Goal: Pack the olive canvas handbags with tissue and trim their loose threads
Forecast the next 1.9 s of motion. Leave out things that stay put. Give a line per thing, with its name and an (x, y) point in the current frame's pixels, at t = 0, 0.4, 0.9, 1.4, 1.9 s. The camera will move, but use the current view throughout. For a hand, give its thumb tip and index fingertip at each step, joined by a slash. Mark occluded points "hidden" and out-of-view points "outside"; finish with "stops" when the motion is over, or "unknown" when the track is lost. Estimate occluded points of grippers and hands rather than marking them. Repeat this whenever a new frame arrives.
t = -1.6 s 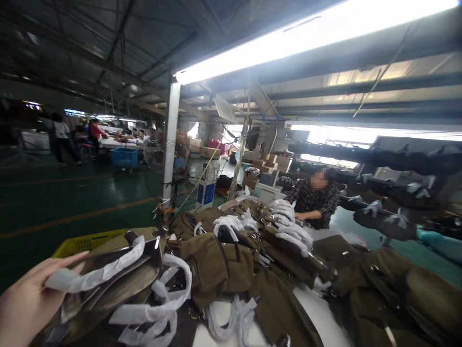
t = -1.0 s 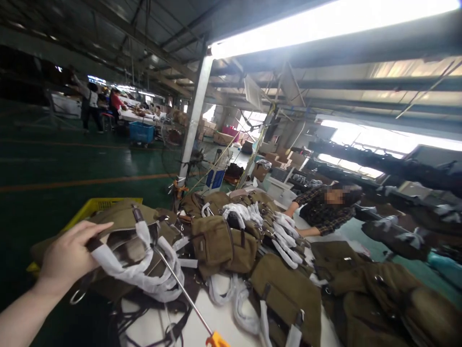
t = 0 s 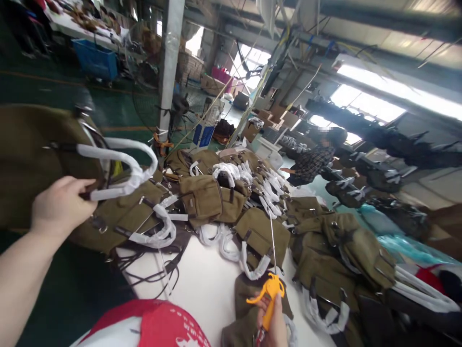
large olive canvas handbag: (43, 164) (76, 197) (94, 189) (122, 200) (130, 203)
small olive canvas handbag: (201, 198) (201, 198) (201, 202) (228, 228) (230, 277)
left hand: (95, 195)/(91, 184) (99, 208)/(94, 200) (108, 221)/(113, 204) (130, 236)/(137, 225) (205, 247)/(209, 240)

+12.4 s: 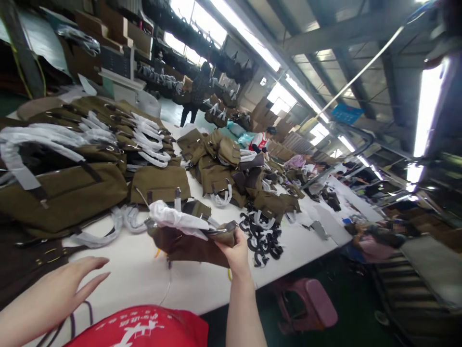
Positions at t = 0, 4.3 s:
small olive canvas handbag: (193, 241) (203, 230)
right hand: (213, 241)/(220, 229) (217, 231)/(218, 231)

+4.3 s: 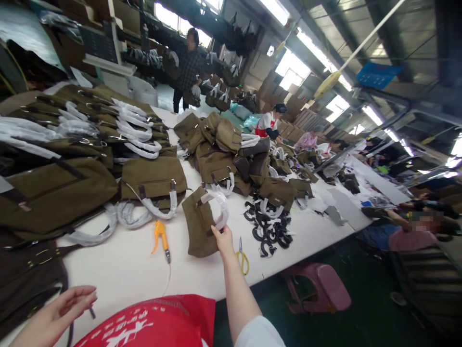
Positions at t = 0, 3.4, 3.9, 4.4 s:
small olive canvas handbag: (202, 223) (49, 346) outside (85, 312)
right hand: (212, 226)/(214, 225) (81, 319)/(86, 315) outside (123, 266)/(121, 268)

